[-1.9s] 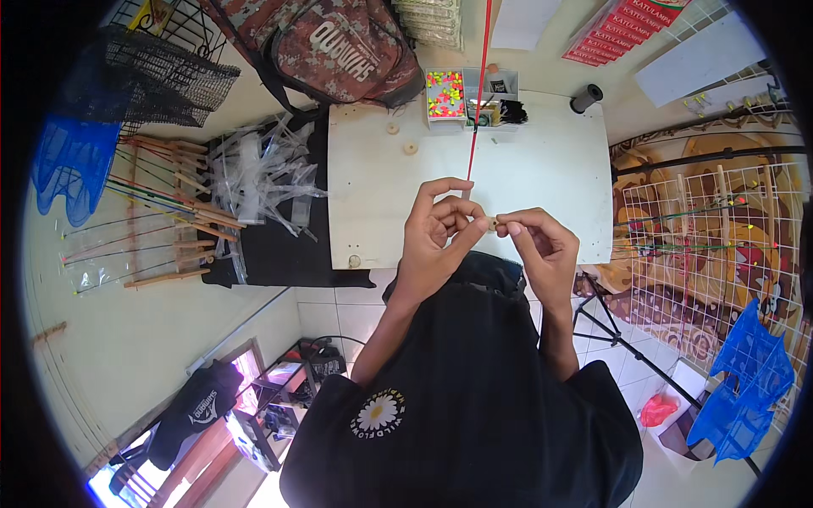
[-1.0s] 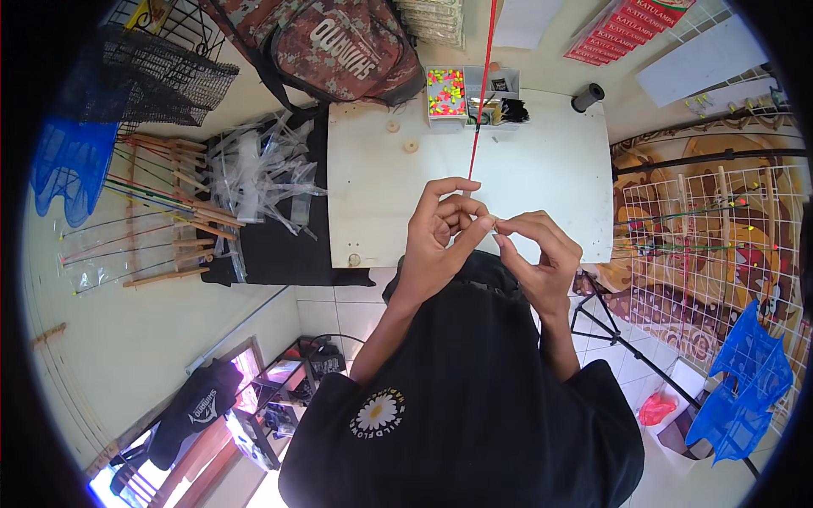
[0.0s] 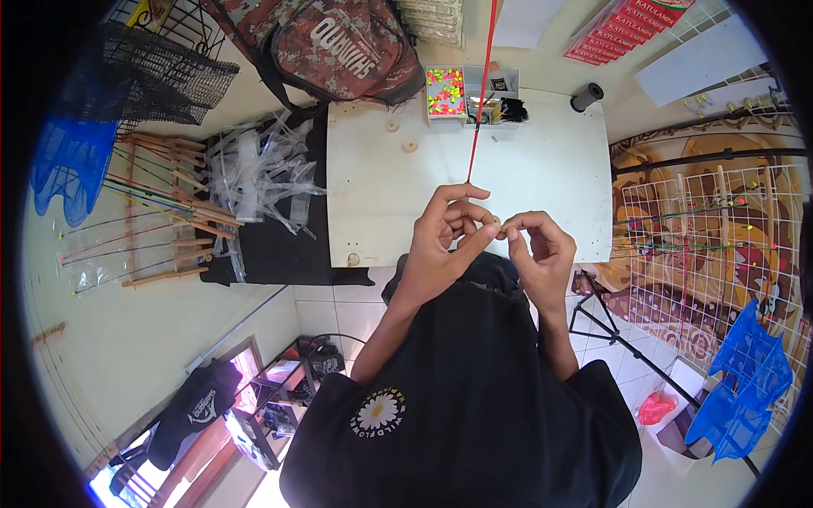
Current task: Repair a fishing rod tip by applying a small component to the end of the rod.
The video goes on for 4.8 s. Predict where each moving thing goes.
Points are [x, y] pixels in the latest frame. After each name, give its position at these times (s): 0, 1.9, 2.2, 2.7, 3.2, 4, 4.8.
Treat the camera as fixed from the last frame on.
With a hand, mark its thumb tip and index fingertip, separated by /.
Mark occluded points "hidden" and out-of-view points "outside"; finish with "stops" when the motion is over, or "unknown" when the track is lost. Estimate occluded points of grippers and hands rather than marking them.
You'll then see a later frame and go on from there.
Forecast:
left hand: [491, 232]/[481, 196] [491, 214]/[457, 233] [497, 220]/[463, 236] [494, 215]/[457, 233] [490, 219]/[453, 236] [445, 191]/[456, 216] [490, 220]/[483, 223]
right hand: [506, 232]/[508, 226] [508, 218]/[506, 210] [520, 226]/[523, 221] [505, 214]/[499, 203] [492, 229]/[500, 239] [490, 233]/[495, 244] [489, 222]/[501, 222]

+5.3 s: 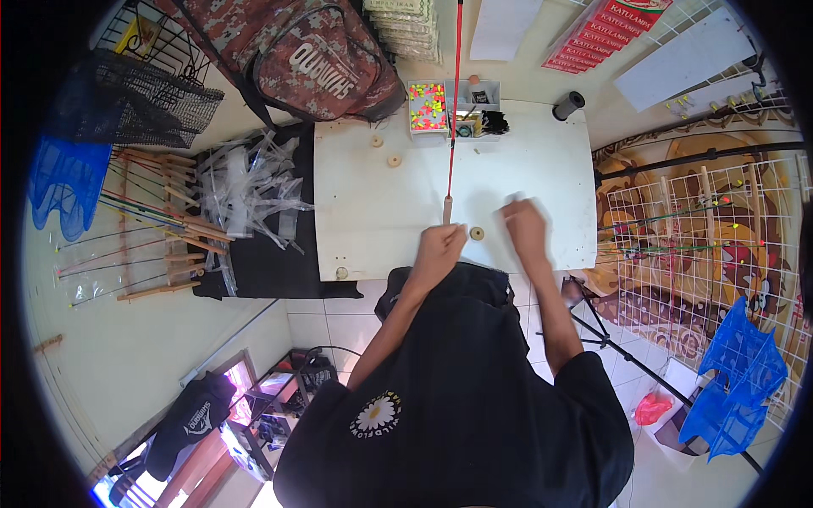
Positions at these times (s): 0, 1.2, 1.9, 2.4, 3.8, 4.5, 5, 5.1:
left hand: [464, 227]/[453, 247] [452, 224]/[463, 248] [438, 240]/[441, 247] [451, 246]/[455, 235] [471, 273]/[472, 265] [474, 253]/[475, 236] [461, 235]/[452, 228] [459, 232]/[451, 224]
right hand: [507, 209]/[512, 212] [468, 241]/[466, 235] [541, 223]/[539, 229] [509, 246]/[506, 242] [476, 267]/[484, 253] [478, 244]/[483, 232] [469, 236]/[466, 232] [466, 234]/[466, 229]

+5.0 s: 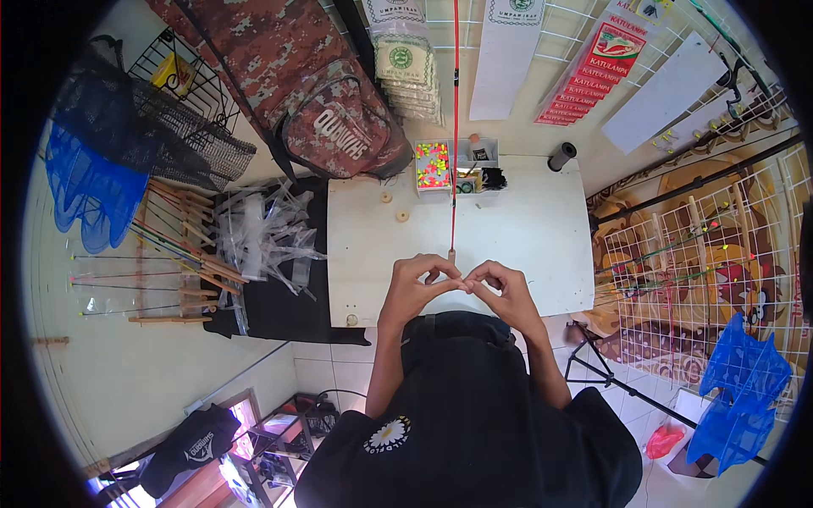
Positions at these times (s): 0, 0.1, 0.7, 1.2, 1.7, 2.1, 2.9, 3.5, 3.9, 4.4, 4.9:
red fishing rod with wooden handle: [456, 127] [456, 127] [454, 140] [426, 139] [427, 138] [429, 137] [433, 133] [443, 133] [437, 135] stops
left hand: [464, 284]/[456, 278] [461, 282]/[454, 274] [459, 198]/[459, 175] [446, 212]/[445, 198] [447, 214]/[448, 199] [448, 216]/[449, 201] [451, 216]/[455, 199] stops
right hand: [471, 285]/[468, 282] [469, 283]/[468, 279] [488, 244]/[486, 244] [463, 232]/[463, 232] [455, 236]/[454, 231] [455, 237]/[454, 231] [454, 229]/[455, 222] [456, 234]/[457, 223] [453, 234]/[453, 219] [450, 235]/[451, 229] [453, 230]/[453, 229]

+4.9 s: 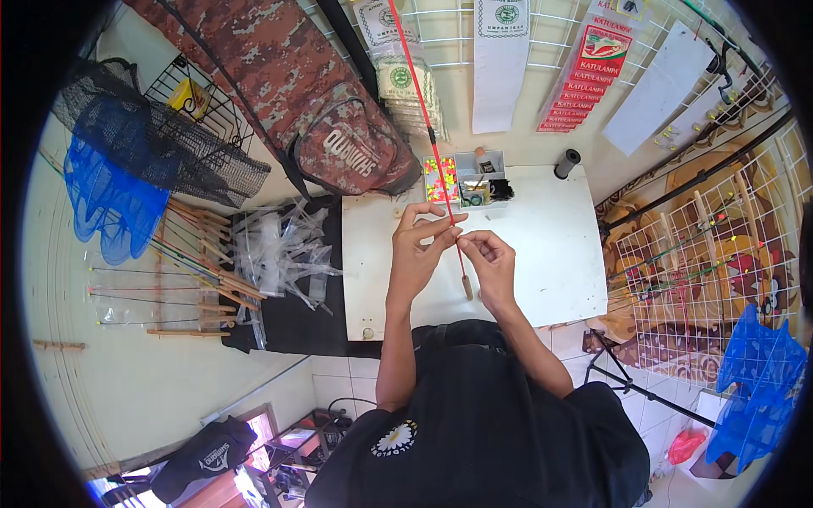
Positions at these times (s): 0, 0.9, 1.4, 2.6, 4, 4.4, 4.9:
red fishing rod with wooden handle: [436, 150] [434, 149] [444, 138] [469, 133] [471, 128] [475, 123] [505, 126]
left hand: [456, 231]/[461, 213] [457, 231]/[461, 215] [452, 226]/[456, 208] [456, 227]/[461, 207] [458, 229]/[462, 209] [456, 228]/[461, 208] [437, 239]/[442, 224]
right hand: [461, 240]/[461, 239] [459, 243]/[460, 238] [482, 195]/[485, 183] [473, 157]/[469, 145] [471, 150]/[472, 136] [480, 139]/[483, 134] [518, 119]/[512, 121]

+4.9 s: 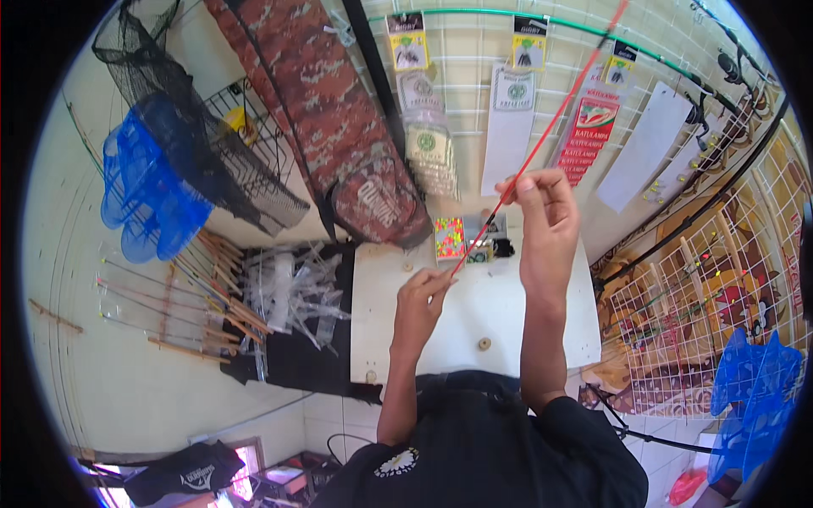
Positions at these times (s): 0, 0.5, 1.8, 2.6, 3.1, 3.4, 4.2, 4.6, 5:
red fishing rod with wooden handle: [511, 188] [540, 235] [593, 249] [593, 236] [591, 229] [592, 229] [592, 230] [594, 230] [593, 245]
left hand: [448, 286]/[452, 273] [418, 318]/[426, 301] [558, 277]/[556, 267] [549, 267]/[549, 260] [547, 262]/[548, 255] [547, 262]/[548, 255] [547, 264]/[546, 256] [546, 265]/[546, 258] [562, 270]/[563, 260]
right hand: [522, 181]/[517, 183] [580, 220]/[574, 218] [595, 259]/[591, 258] [606, 241]/[602, 232] [604, 236]/[598, 229] [605, 235]/[597, 230] [608, 237]/[600, 230] [609, 237]/[602, 226] [616, 235]/[617, 230]

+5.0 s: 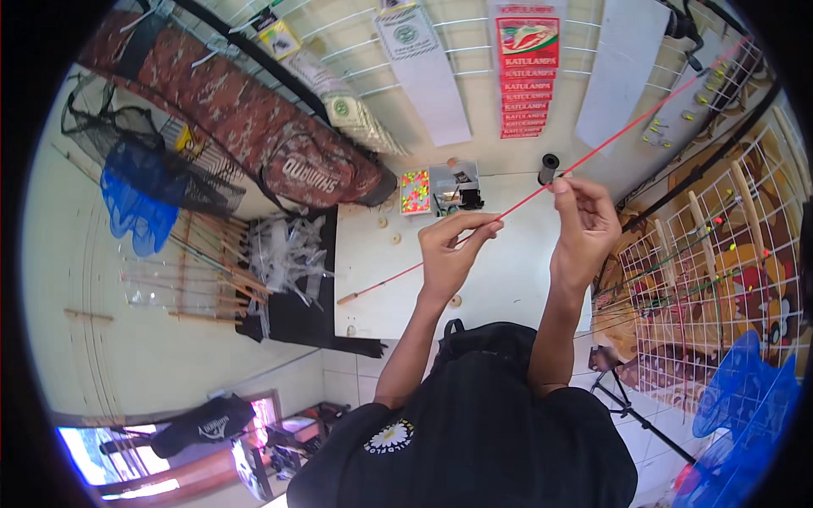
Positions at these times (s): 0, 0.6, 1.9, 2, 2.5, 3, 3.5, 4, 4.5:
red fishing rod with wooden handle: [527, 199] [524, 202] [497, 231] [485, 232] [483, 231] [512, 230] [547, 198] stops
left hand: [492, 229]/[493, 217] [494, 226]/[496, 215] [415, 278]/[418, 270] [402, 281]/[405, 271] [385, 281]/[383, 263] [549, 209]/[550, 192] [541, 205]/[543, 196] stops
right hand: [554, 186]/[558, 179] [573, 185]/[573, 176] [603, 187]/[599, 183] [582, 190]/[578, 186] [515, 218]/[513, 218] [505, 231]/[506, 229] [558, 203]/[554, 201] [571, 195]/[574, 188] [574, 196]/[578, 184]

